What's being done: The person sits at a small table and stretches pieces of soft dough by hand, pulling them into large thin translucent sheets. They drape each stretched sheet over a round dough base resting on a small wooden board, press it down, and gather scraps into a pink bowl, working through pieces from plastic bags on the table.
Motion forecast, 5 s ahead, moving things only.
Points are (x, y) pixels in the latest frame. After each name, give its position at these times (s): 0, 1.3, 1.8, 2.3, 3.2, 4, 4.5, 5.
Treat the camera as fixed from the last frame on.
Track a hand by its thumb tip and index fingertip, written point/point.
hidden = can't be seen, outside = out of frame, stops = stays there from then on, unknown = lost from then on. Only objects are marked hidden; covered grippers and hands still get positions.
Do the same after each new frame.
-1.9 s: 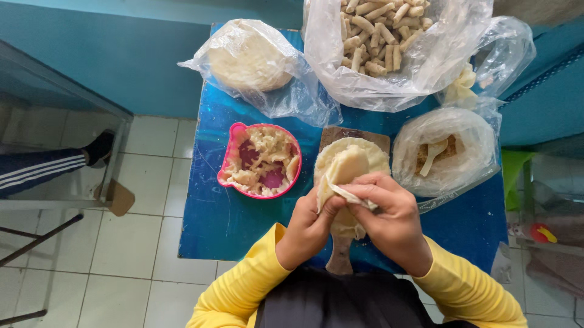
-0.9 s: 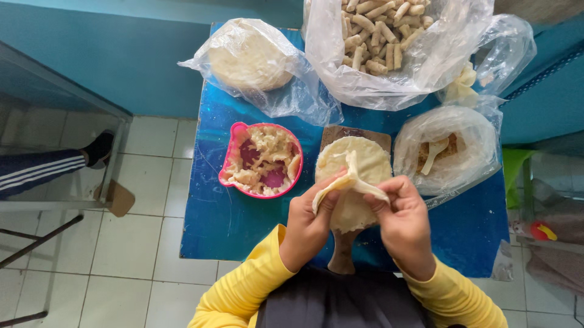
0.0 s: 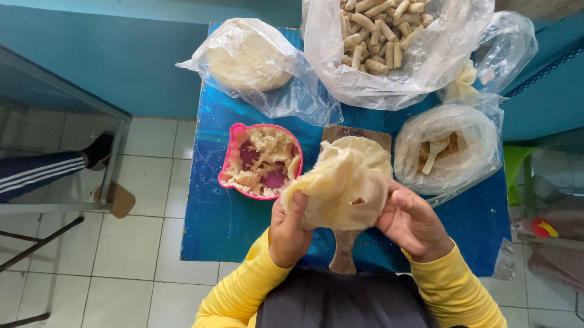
bunch of thin dough sheets: (321, 189) (311, 186) (292, 182) (246, 168) (272, 173) (277, 175) stops
thin torn dough sheet: (363, 193) (358, 190) (359, 187) (433, 157) (343, 160) (343, 164) (337, 167) (336, 165)
left hand: (299, 194)/(316, 176) (276, 195)/(303, 168) (255, 187)/(278, 161) (212, 183)/(231, 153) (235, 183)/(252, 157) (239, 185)/(259, 160) stops
right hand: (395, 194)/(366, 175) (375, 190)/(349, 180) (397, 190)/(380, 177) (475, 149)/(452, 136) (340, 210)/(332, 186) (367, 188)/(365, 175) (335, 162)/(332, 158) (352, 170)/(352, 161)

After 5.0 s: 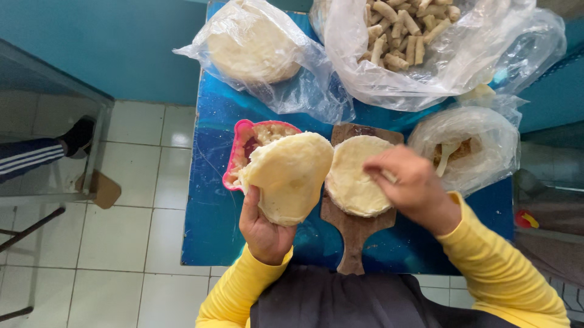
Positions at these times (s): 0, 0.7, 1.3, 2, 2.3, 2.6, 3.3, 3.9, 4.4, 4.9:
bunch of thin dough sheets: (288, 176) (292, 177) (342, 180) (346, 187) (341, 194) (334, 193) (293, 187) (281, 186) (284, 186) (289, 185)
thin torn dough sheet: (362, 175) (366, 178) (380, 180) (380, 180) (380, 180) (380, 180) (380, 180) hidden hidden hidden
thin round dough sheet: hidden hidden hidden (373, 185) (380, 186) (388, 181) (424, 125) (369, 171) (364, 175) (364, 175)
left hand: (249, 185)/(269, 158) (253, 184)/(273, 158) (317, 190)/(344, 168) (330, 197)/(351, 177) (314, 190)/(340, 171) (291, 187)/(321, 165) (246, 196)/(267, 164) (237, 201)/(254, 166) (240, 199)/(257, 165) (245, 196)/(262, 164)
right hand: (366, 173)/(366, 163) (362, 185)/(361, 176) (340, 226)/(349, 206) (379, 189)/(362, 170) (397, 175)/(379, 165) (420, 169)/(397, 159) (414, 147)/(419, 141) (353, 196)/(349, 184) (369, 179)/(369, 169) (384, 163)/(386, 160)

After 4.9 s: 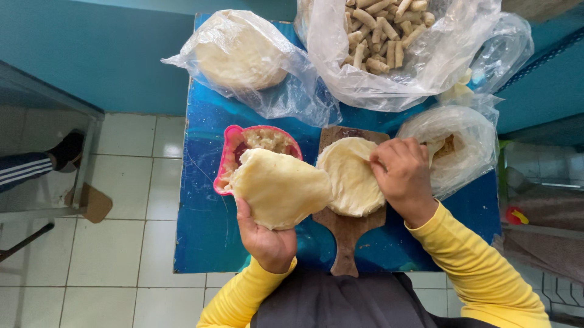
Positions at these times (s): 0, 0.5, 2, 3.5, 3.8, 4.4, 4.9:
bunch of thin dough sheets: (279, 188) (301, 182) (322, 194) (278, 190) (279, 190) (287, 191) (316, 187)
thin round dough sheet: hidden hidden (362, 185) (356, 174) stops
left hand: (236, 201)/(252, 168) (262, 197)/(289, 167) (307, 210)/(314, 185) (261, 210)/(253, 184) (261, 209)/(254, 183) (270, 210)/(265, 185) (293, 207)/(307, 174)
right hand: (372, 163)/(373, 160) (375, 159)/(380, 147) (377, 183)/(354, 169) (351, 199)/(339, 169) (340, 206)/(341, 169) (366, 150)/(371, 147) (369, 141)/(374, 133)

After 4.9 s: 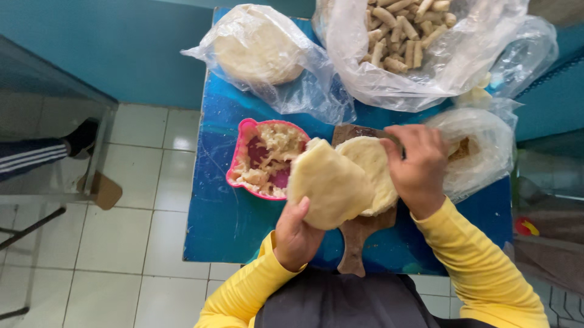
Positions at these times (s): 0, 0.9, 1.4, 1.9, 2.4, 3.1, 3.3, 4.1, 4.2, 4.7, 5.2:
bunch of thin dough sheets: (327, 184) (333, 177) (334, 178) (330, 179) (356, 190) (350, 203) (349, 203) (266, 207) (267, 205) (281, 198) (313, 177)
thin round dough sheet: hidden hidden (342, 205) (342, 197) (360, 199) (387, 204) (393, 200) (434, 149) (364, 167) (365, 174) (362, 174)
left hand: (303, 202)/(318, 170) (331, 216)/(327, 167) (326, 216)/(325, 168) (326, 208)/(317, 171) (353, 217)/(354, 180) (349, 204)/(349, 186) (332, 203)/(340, 184) (238, 214)/(246, 180) (241, 215)/(246, 180) (254, 207)/(258, 171) (292, 182)/(295, 142)
right hand: (382, 140)/(387, 133) (337, 219)/(336, 209) (354, 200)/(348, 200) (361, 184)/(353, 182) (358, 221)/(364, 169) (418, 197)/(378, 182) (429, 181)/(391, 170) (434, 160)/(448, 136) (380, 189)/(366, 161) (342, 221)/(333, 184) (386, 160)/(389, 155)

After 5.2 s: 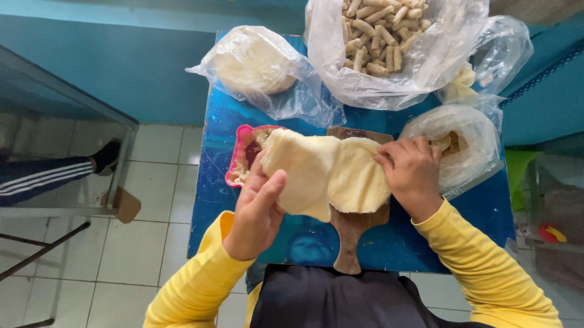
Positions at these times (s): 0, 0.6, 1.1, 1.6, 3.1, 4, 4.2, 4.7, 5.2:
bunch of thin dough sheets: (299, 171) (347, 145) (347, 146) (345, 154) (320, 134) (293, 131) stops
thin round dough sheet: hidden hidden hidden hidden (381, 150) (361, 160) (362, 169) (354, 176) (354, 176)
left hand: (279, 175)/(283, 141) (306, 146)/(347, 123) (355, 176)/(357, 154) (356, 182)/(349, 168) (287, 132)/(301, 126) (263, 129)/(273, 119) (265, 128)/(274, 119) stops
right hand: (378, 158)/(381, 154) (356, 189)/(357, 172) (373, 164)/(367, 163) (367, 165)/(360, 159) (416, 147)/(388, 137) (363, 189)/(360, 176) (365, 198)/(352, 185) (352, 161)/(354, 154) (345, 148)/(348, 139)

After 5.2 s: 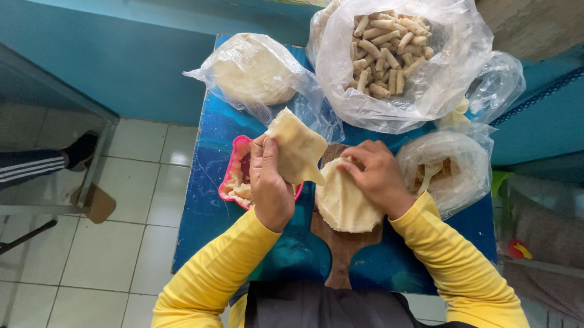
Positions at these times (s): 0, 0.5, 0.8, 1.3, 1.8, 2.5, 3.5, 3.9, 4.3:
bunch of thin dough sheets: (296, 148) (296, 148) (298, 149) (299, 149) (301, 150) (304, 153) stops
left hand: (268, 142)/(277, 134) (270, 142)/(280, 134) (271, 143)/(280, 134) (273, 143)/(282, 132) (275, 144)/(283, 133) (277, 145)/(287, 136) (279, 146)/(289, 138) stops
right hand: (342, 165)/(346, 157) (372, 176)/(378, 175) (376, 173)/(382, 173) (346, 202)/(355, 196) (327, 206)/(332, 203) (376, 225)/(375, 217) (390, 228)/(381, 217) (381, 216)/(382, 209) (348, 228)/(350, 221)

